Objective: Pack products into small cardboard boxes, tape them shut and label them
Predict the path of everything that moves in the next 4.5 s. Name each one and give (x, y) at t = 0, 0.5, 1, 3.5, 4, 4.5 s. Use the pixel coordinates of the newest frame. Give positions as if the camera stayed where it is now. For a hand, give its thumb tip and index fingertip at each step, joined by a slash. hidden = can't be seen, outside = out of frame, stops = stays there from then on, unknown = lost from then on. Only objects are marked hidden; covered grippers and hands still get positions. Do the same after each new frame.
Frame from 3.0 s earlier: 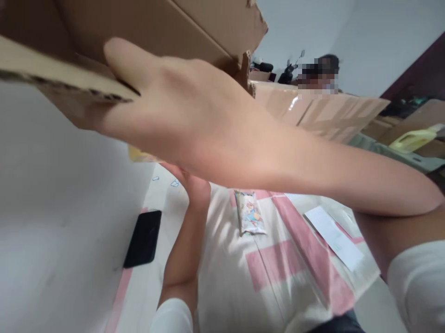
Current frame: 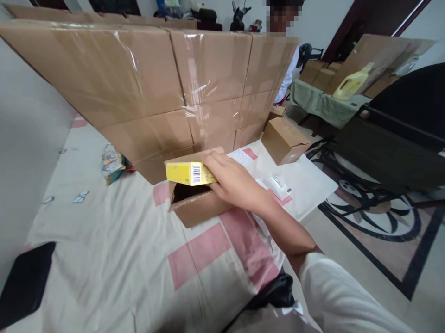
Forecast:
small cardboard box with tape marks: (198, 196) (198, 196) (209, 210) (224, 209) stops
yellow snack box: (191, 173) (197, 191) (204, 189) (219, 211) (219, 211) (221, 203)
right hand: (211, 178)/(200, 167) (216, 188)/(203, 181) (222, 191)/(200, 176) unknown

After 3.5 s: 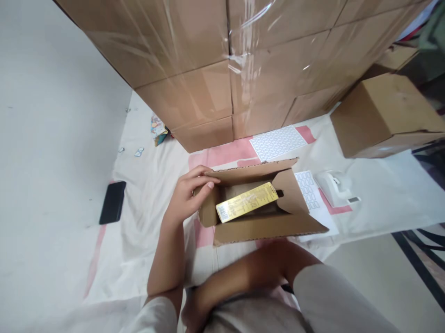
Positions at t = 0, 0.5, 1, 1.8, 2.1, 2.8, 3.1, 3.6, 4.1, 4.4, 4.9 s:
small cardboard box with tape marks: (254, 203) (254, 207) (252, 203) (257, 205) (254, 204) (240, 210) (245, 197) (242, 196) (239, 193) (248, 201) (244, 203)
left hand: (214, 182)/(221, 185) (202, 184)/(224, 181) (257, 209)/(250, 192) (243, 203)/(249, 187) (243, 202)/(248, 185) (201, 230)/(204, 201) (209, 220)/(209, 206) (216, 205)/(217, 188) (248, 215)/(254, 190) (282, 232)/(291, 212) (349, 207)/(345, 168)

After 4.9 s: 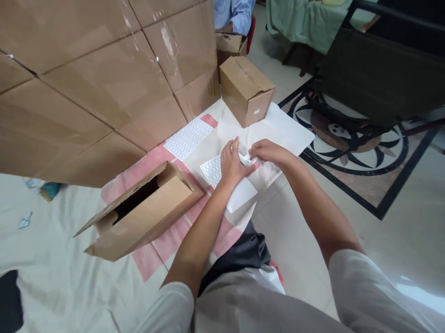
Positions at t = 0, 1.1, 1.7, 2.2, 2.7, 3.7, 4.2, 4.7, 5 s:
small cardboard box with tape marks: (143, 213) (143, 213) (143, 213) (133, 209) (145, 202) stops
partly used label sheet: (228, 183) (228, 183) (228, 183) (228, 183) (228, 183) (228, 183) (228, 210) (220, 214) (217, 224)
left hand: (255, 163)/(237, 135) (246, 170)/(243, 155) (100, 278)/(116, 269) (106, 237)/(114, 239) (140, 207)/(125, 189) (194, 246)/(195, 239) (225, 217)/(221, 201) (208, 229)/(192, 212) (215, 231)/(211, 221)
right hand: (248, 154)/(255, 155) (256, 177)/(258, 185) (170, 209)/(178, 206) (148, 207)/(138, 192) (147, 207)/(139, 192) (222, 203)/(236, 180) (237, 214)/(239, 188) (230, 199)/(228, 206) (221, 228)/(220, 234)

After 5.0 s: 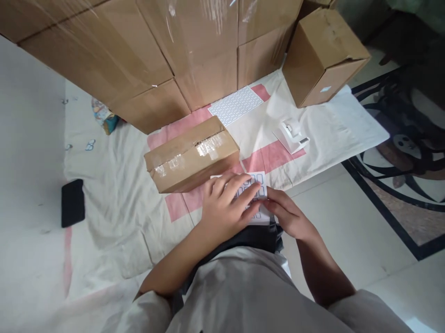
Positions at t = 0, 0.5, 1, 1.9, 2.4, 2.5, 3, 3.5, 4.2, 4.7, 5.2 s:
small cardboard box with tape marks: (191, 154) (191, 154) (191, 154) (191, 154) (198, 155) (200, 154) (199, 153) (202, 153) (402, 130) (326, 66) (328, 36)
partly used label sheet: (250, 196) (253, 214) (248, 203) (277, 167) stops
left hand: (257, 199)/(256, 187) (246, 195)/(248, 185) (245, 195)/(243, 195) (223, 185)/(219, 176) (177, 179)/(163, 152) (181, 178)/(168, 151) (187, 176)/(175, 150) (188, 177)/(173, 150) (201, 187)/(186, 166) (202, 188)/(196, 175) (194, 191)/(195, 175)
right hand: (261, 198)/(256, 205) (254, 201)/(266, 207) (251, 199)/(261, 206) (255, 166)/(248, 169) (237, 151)/(232, 153) (235, 147)/(229, 150) (235, 150)/(229, 155) (227, 177)/(230, 140) (371, 164)/outside (321, 83)/(378, 61) (263, 53)/outside

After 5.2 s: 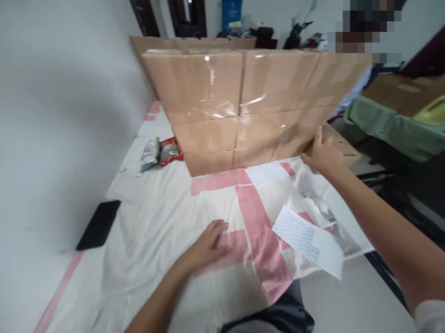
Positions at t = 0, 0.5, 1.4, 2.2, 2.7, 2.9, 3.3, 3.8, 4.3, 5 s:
white and blue snack bag: (150, 154) (149, 151) (148, 269) outside (247, 253) (242, 250) (227, 243) (227, 243) (227, 243) hidden
plain small cardboard box: hidden (169, 125) (147, 219) (251, 251) (259, 271) (235, 239) (224, 245) (224, 234) (232, 238) (228, 241)
left hand: (225, 244)/(228, 226) (159, 165)/(142, 153) (151, 294)/(141, 284) outside/(194, 323) (239, 254)/(243, 242) (229, 253)/(232, 238) (205, 252)/(205, 249) (139, 286)/(172, 232) (197, 268)/(181, 233) (192, 245)/(179, 215)
right hand: (297, 151)/(317, 130) (154, 147)/(153, 130) (170, 240)/(154, 233) (331, 299)/(305, 284) outside/(311, 322) (324, 288)/(319, 271) (274, 277)/(266, 249) (263, 253)/(258, 259) (268, 242)/(266, 231) (262, 228)/(263, 207)

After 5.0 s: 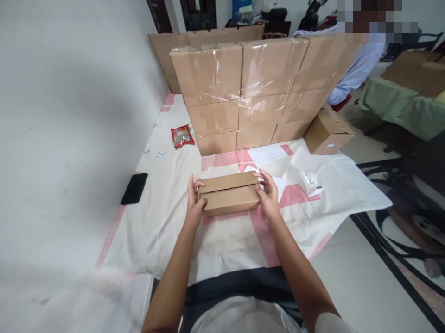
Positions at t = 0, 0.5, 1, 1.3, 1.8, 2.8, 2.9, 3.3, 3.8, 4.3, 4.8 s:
plain small cardboard box: (229, 193) (236, 198) (237, 199) (236, 200) (235, 198) stops
left hand: (204, 197)/(194, 174) (231, 209)/(231, 198) (237, 212)/(229, 196) (236, 212)/(226, 195) stops
right hand: (256, 184)/(258, 170) (266, 195)/(260, 189) (326, 190)/(323, 188) (320, 181)/(323, 185) (311, 185)/(316, 182) (312, 178)/(316, 184) (313, 179)/(318, 185) (315, 185)/(318, 189) (316, 187)/(321, 194) (319, 187)/(328, 194) (313, 187)/(319, 192)

